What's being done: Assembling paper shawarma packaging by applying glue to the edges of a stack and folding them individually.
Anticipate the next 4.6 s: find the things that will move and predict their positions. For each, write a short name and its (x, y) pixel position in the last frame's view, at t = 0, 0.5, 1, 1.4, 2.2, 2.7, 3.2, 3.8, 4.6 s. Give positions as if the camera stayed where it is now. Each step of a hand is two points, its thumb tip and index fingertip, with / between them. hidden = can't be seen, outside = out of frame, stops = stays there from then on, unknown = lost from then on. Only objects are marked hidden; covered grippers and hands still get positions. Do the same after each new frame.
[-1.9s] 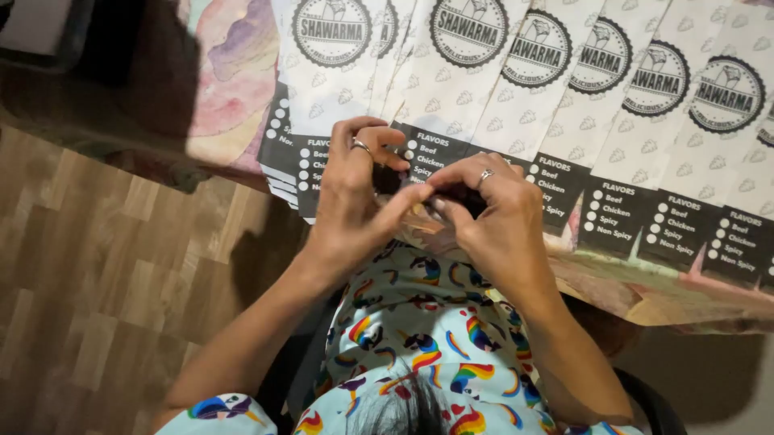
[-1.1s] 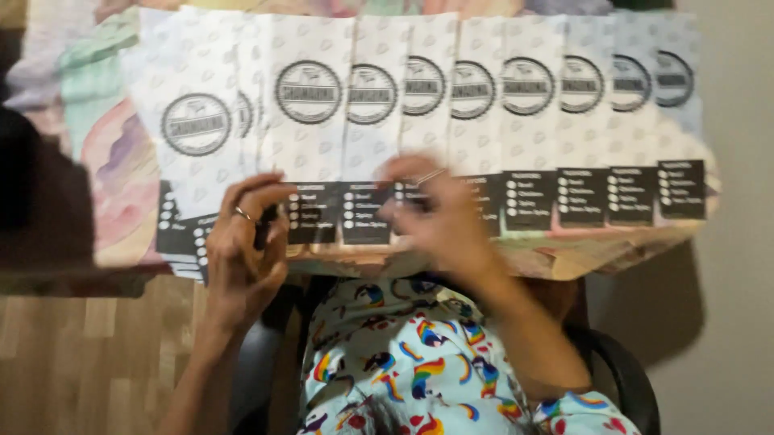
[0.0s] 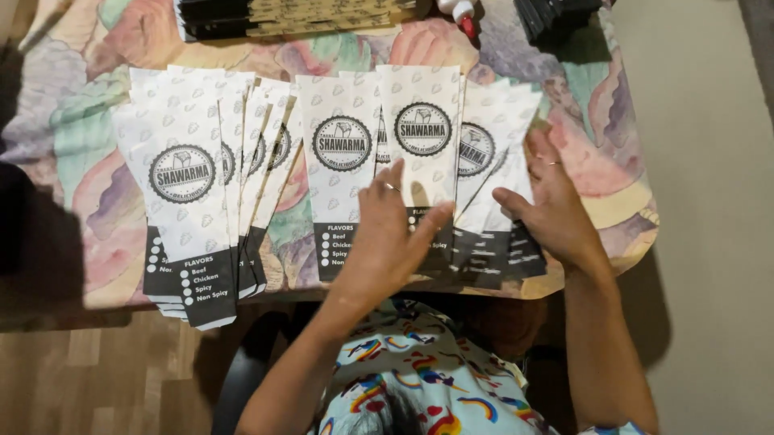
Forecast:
bunch of shawarma paper sleeves: (417, 169) (411, 159) (411, 159) (411, 159) (411, 159) (424, 165) (416, 159) (451, 139) (418, 110)
left hand: (454, 202)/(396, 160) (484, 349)/(490, 334) (480, 308)/(490, 300) (486, 289)/(472, 290) (445, 335)/(444, 337) (384, 173)/(333, 169) (388, 182)/(343, 156) (422, 117)/(421, 114) (443, 147)/(420, 119)
right hand: (501, 192)/(538, 128) (522, 323)/(513, 307) (496, 307)/(507, 306) (488, 307)/(503, 292) (549, 313)/(539, 321) (471, 185)/(511, 153) (401, 205)/(418, 141) (506, 148)/(483, 128) (467, 181)/(567, 124)

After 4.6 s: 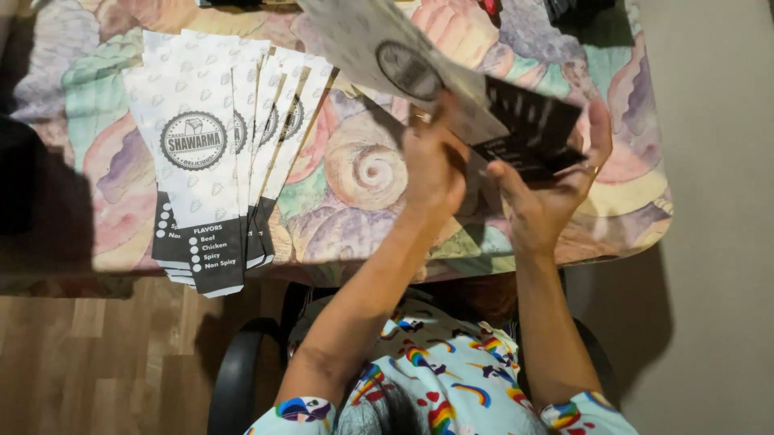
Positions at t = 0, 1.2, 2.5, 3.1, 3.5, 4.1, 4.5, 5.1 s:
bunch of shawarma paper sleeves: (441, 91) (477, 159) (488, 157) (474, 154) (476, 149) (479, 150) (470, 148) (462, 159)
left hand: (465, 129)/(445, 98) (437, 152)/(413, 90) (439, 163)/(419, 103) (434, 160)/(419, 105) (435, 157)/(418, 104) (434, 156)/(415, 104) (435, 160)/(416, 106) (426, 154)/(422, 114)
right hand: (491, 160)/(598, 106) (632, 165)/(655, 159) (650, 146)/(652, 148) (603, 158)/(620, 158) (624, 156)/(620, 152) (627, 163)/(690, 121) (593, 193)/(635, 122) (570, 175)/(577, 162)

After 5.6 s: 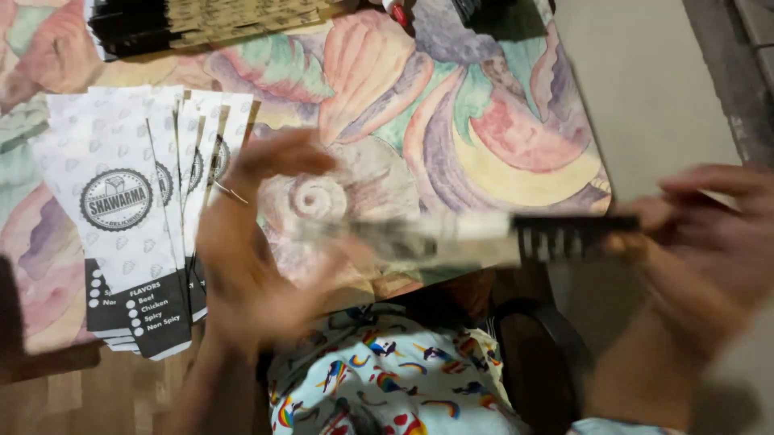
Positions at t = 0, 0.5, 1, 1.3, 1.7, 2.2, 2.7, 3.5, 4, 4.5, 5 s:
bunch of shawarma paper sleeves: (472, 238) (475, 321) (409, 291) (410, 286) (403, 276) (431, 284) (419, 284) (445, 232) (430, 177) outside outside
left hand: (341, 233)/(309, 138) (509, 294)/(499, 282) (445, 230)/(441, 225) (454, 251)/(438, 243) (436, 233)/(430, 232) (455, 233)/(439, 220) (454, 200)/(440, 205) (488, 210)/(442, 180) (393, 173)/(395, 181) (362, 54)/(334, 87) (204, 228)/(78, 222)
right hand: (612, 231)/(666, 193) (508, 282)/(517, 239) (462, 238)/(462, 219) (457, 258)/(454, 243) (454, 248)/(455, 243) (471, 221)/(472, 226) (469, 220)/(475, 197) (497, 182)/(492, 145) (518, 158)/(495, 142) outside outside

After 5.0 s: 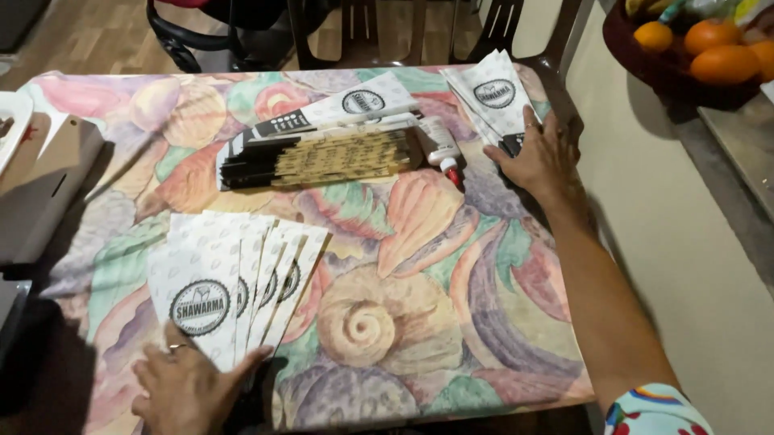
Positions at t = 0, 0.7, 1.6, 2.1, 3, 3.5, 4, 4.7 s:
bunch of shawarma paper sleeves: (499, 106) (532, 214) (532, 214) (532, 214) hidden hidden hidden hidden
fanned pile of shawarma paper sleeves: (218, 324) (234, 315) (215, 314) stops
shawarma paper sleeve: hidden hidden (447, 322) (466, 310) (560, 274) (536, 284) (540, 292) (541, 288)
shawarma paper sleeve: hidden hidden hidden hidden (438, 294) (479, 294) stops
left hand: (267, 343)/(164, 325) (316, 345)/(323, 308) (429, 341)/(421, 335) (446, 331)/(426, 311) (435, 310)/(406, 282) (510, 351)/(505, 349) (554, 398)/(544, 392) (534, 380)/(534, 382)
right hand: (486, 147)/(530, 104) (476, 268)/(493, 254) (460, 318)/(475, 307) (476, 325)/(491, 296) (558, 295)/(579, 269) (583, 296)/(596, 311) (565, 396)/(565, 397) (569, 386)/(574, 381)

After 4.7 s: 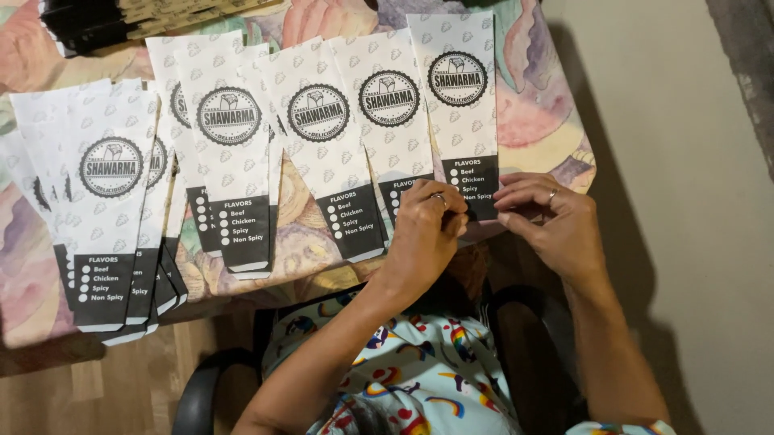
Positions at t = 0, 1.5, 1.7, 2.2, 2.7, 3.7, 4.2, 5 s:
shawarma paper sleeve: (461, 111) (526, 95) stops
shawarma paper sleeve: (394, 130) (457, 110) (459, 108) (458, 112) (460, 113) (484, 104) stops
shawarma paper sleeve: (328, 145) (328, 145) (328, 145) (328, 145) (328, 145) (328, 145) (327, 146) (355, 141)
left hand: (463, 217)/(461, 218) (487, 222)/(484, 197) (487, 227)/(481, 213) (486, 221)/(478, 219) (469, 228)/(477, 214) (493, 213)/(505, 185) (348, 235)/(333, 203) (396, 258)/(394, 249)
right hand: (496, 214)/(499, 208) (551, 179)/(578, 148) (493, 219)/(500, 210) (494, 212)/(495, 212) (508, 214)/(509, 206) (560, 179)/(568, 158) (411, 247)/(410, 239) (403, 250)/(393, 238)

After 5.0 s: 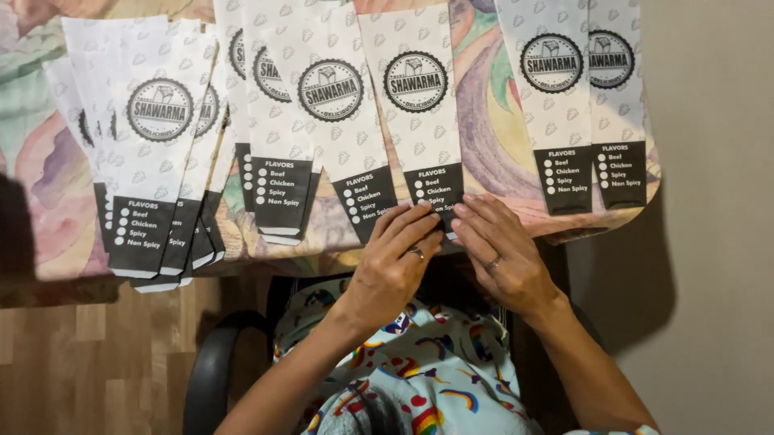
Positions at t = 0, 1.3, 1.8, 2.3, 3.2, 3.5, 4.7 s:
shawarma paper sleeve: (421, 116) (425, 117) (489, 110) (515, 105) stops
shawarma paper sleeve: (341, 123) (341, 123) (341, 123) (341, 123) (341, 123) (343, 126) (396, 117)
left hand: (445, 244)/(445, 235) (437, 237)/(442, 234) (504, 223)/(517, 215) (517, 222)/(526, 216) (510, 217)/(512, 210) (389, 247)/(378, 218) (418, 245)/(416, 233)
right hand: (453, 237)/(447, 224) (534, 208)/(533, 205) (562, 207)/(563, 197) (565, 206)/(569, 195) (534, 209)/(537, 205) (542, 200)/(538, 196) (428, 238)/(428, 238)

